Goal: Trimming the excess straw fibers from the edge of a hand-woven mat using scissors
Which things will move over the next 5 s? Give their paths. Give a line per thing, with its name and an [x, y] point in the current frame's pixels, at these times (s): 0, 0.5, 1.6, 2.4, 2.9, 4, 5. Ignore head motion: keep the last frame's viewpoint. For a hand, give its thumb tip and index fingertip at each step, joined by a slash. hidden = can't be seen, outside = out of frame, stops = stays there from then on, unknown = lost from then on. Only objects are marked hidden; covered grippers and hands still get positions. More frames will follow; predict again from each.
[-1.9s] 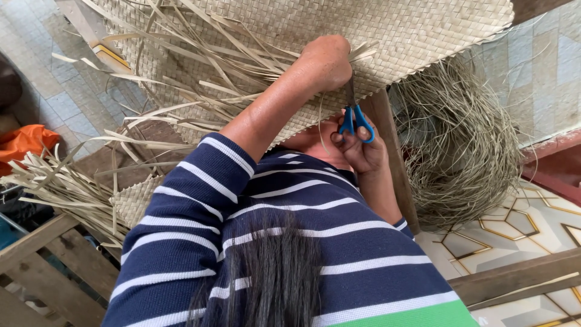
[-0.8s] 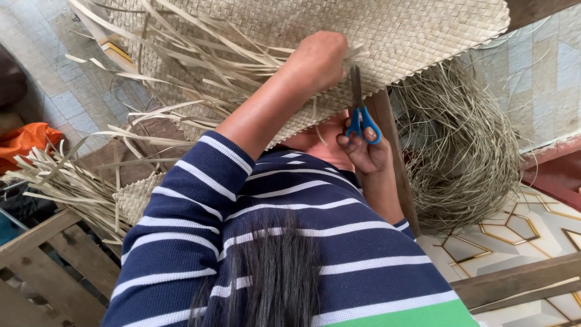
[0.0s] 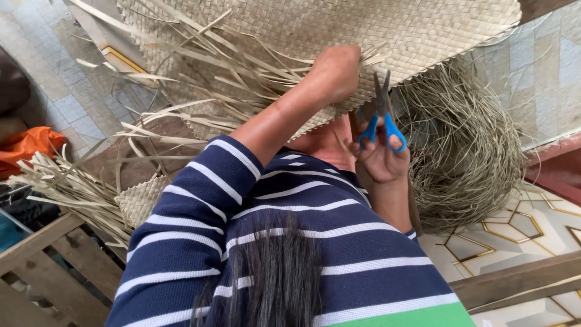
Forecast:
blue-handled scissors: [381, 113] [361, 126] [374, 100] [377, 98] [378, 105] [368, 109] [372, 116]
bunch of straw strips: [268, 73] [260, 69] [269, 69] [268, 67] [267, 62] [268, 63] [260, 63]
woven straw mat: [310, 38] [314, 41] [333, 36] [333, 37] [329, 37] stops
left hand: [346, 73]/[347, 71] [349, 73]/[348, 72] [360, 69]/[359, 66] [356, 66]/[358, 64] [349, 67]/[351, 66] [351, 69]/[351, 67] [340, 70]/[341, 69]
right hand: [391, 140]/[378, 120] [375, 149]/[359, 133] [381, 124]/[374, 106] [388, 119]/[383, 107] [386, 127]/[376, 104] [380, 133]/[368, 117] [384, 141]/[372, 123]

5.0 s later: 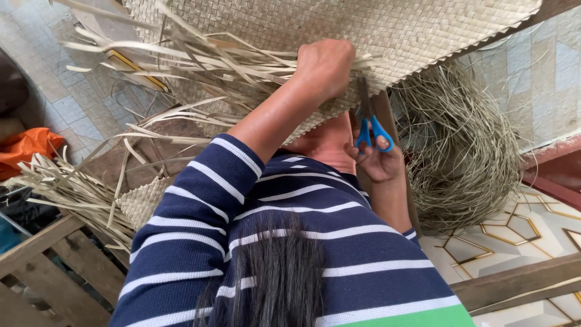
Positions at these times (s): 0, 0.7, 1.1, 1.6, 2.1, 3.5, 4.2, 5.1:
blue-handled scissors: [368, 116] [362, 118] [357, 109] [364, 111] [362, 122] [353, 109] stops
bunch of straw strips: [254, 65] [257, 70] [257, 71] [252, 72] [252, 73] [250, 74] [249, 74] [245, 76]
left hand: [335, 71]/[336, 70] [338, 70]/[344, 66] [339, 74]/[342, 75] [343, 70]/[340, 70] [334, 79]/[339, 75] [330, 76]/[333, 77] [334, 79]/[335, 74] [341, 84]/[335, 76]
right hand: [380, 141]/[368, 123] [377, 142]/[363, 126] [369, 133]/[360, 121] [373, 132]/[365, 114] [374, 146]/[362, 126] [363, 132]/[351, 115] stops

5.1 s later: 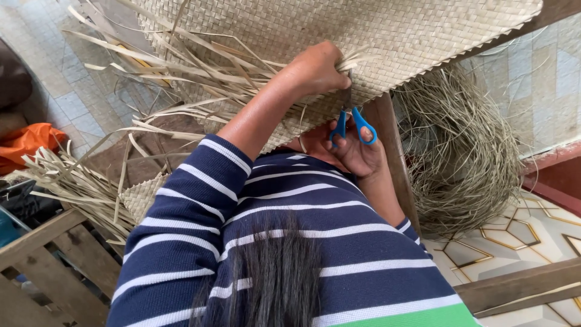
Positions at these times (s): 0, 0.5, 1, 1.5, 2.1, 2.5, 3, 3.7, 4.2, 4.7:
blue-handled scissors: [350, 109] [351, 107] [364, 112] [354, 125] [351, 116] [360, 120] [350, 116] [353, 117] [351, 115] [360, 122]
left hand: [340, 85]/[334, 76] [337, 85]/[336, 78] [336, 67]/[332, 66] [334, 78]/[332, 75] [334, 84]/[331, 79] [334, 69]/[323, 69] [334, 79]/[330, 71] [341, 85]/[333, 84] [340, 84]/[335, 84] [341, 79]/[329, 71]
right hand: [364, 132]/[349, 115] [367, 130]/[351, 113] [374, 138]/[360, 115] [371, 147]/[351, 128] [360, 140]/[351, 120] [368, 145]/[357, 122] [365, 140]/[349, 120] [365, 142]/[352, 120] [359, 139]/[351, 119] [372, 148]/[353, 123]

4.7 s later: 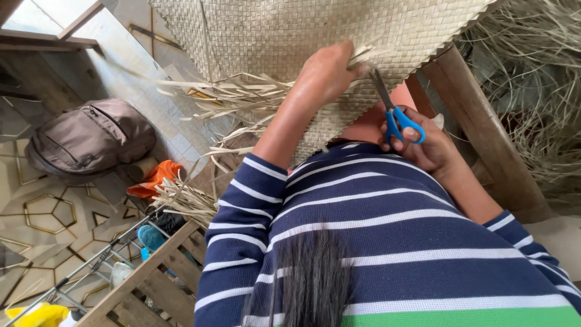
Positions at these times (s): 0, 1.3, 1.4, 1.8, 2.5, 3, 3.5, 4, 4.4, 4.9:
blue-handled scissors: [390, 108] [394, 106] [394, 108] [389, 112] [384, 105] [382, 103] [382, 107] [387, 96] [418, 81] [395, 96]
bunch of straw strips: [272, 91] [276, 93] [276, 94] [276, 93] [277, 95] [275, 98] [273, 98] [279, 75] [299, 74] [290, 81]
left hand: [360, 69]/[347, 66] [356, 60]/[347, 56] [364, 76]/[349, 73] [357, 75]/[356, 77] [358, 77]/[358, 80] [357, 77]/[356, 79] [354, 73]/[356, 66] [348, 53]/[351, 43] [364, 36]/[358, 19] [373, 68]/[361, 63]
right hand: [406, 133]/[386, 110] [411, 129]/[390, 105] [413, 129]/[391, 108] [408, 133]/[389, 117] [400, 127]/[384, 105] [395, 127]/[388, 101] [395, 133]/[387, 104] [387, 125]/[383, 95] [410, 109]/[413, 79] [397, 124]/[395, 94]

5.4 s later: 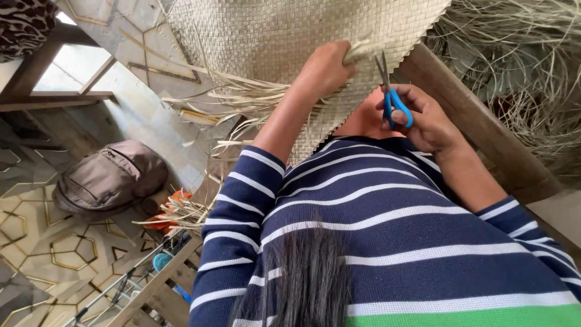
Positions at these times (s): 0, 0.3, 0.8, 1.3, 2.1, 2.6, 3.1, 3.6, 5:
blue-handled scissors: [389, 91] [388, 111] [393, 102] [413, 97] [401, 105] [387, 106] [382, 98] [380, 96] [377, 101]
bunch of straw strips: [277, 93] [280, 91] [290, 84] [282, 86] [274, 90] [283, 94] [287, 96] [286, 97] [285, 101]
left hand: [351, 72]/[344, 65] [350, 71]/[346, 67] [350, 69]/[361, 61] [356, 76]/[352, 59] [346, 69]/[341, 56] [358, 69]/[358, 64] [358, 71]/[357, 72] [354, 72]/[355, 72] [353, 76]/[352, 75]
right hand: [397, 116]/[386, 91] [405, 131]/[389, 110] [405, 128]/[397, 102] [420, 124]/[413, 98] [416, 128]/[402, 107] [408, 127]/[385, 112] [397, 121]/[383, 105] [394, 118]/[383, 105] [392, 123]/[380, 112]

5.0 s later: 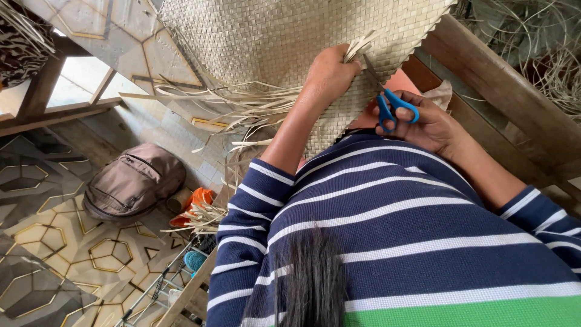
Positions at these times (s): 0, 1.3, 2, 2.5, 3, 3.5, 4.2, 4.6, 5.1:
blue-handled scissors: [382, 91] [372, 86] [355, 72] [355, 87] [357, 94] [358, 89] [410, 82] [384, 100] [397, 67]
bunch of straw strips: [286, 100] [278, 101] [276, 98] [267, 96] [271, 95] [285, 93] [257, 101] [277, 98] [289, 94]
left hand: [355, 66]/[354, 64] [348, 66]/[348, 67] [354, 57]/[350, 59] [349, 76]/[340, 73] [360, 83]/[355, 79] [358, 66]/[353, 73] [334, 63]/[326, 64] [347, 73]/[341, 66] [362, 41]/[359, 38]
right hand: [400, 113]/[388, 101] [388, 105]/[375, 96] [383, 110]/[372, 91] [396, 109]/[377, 98] [384, 134]/[355, 95] [380, 128]/[359, 81] [410, 122]/[397, 82] [393, 136]/[374, 102] [416, 99]/[386, 72]

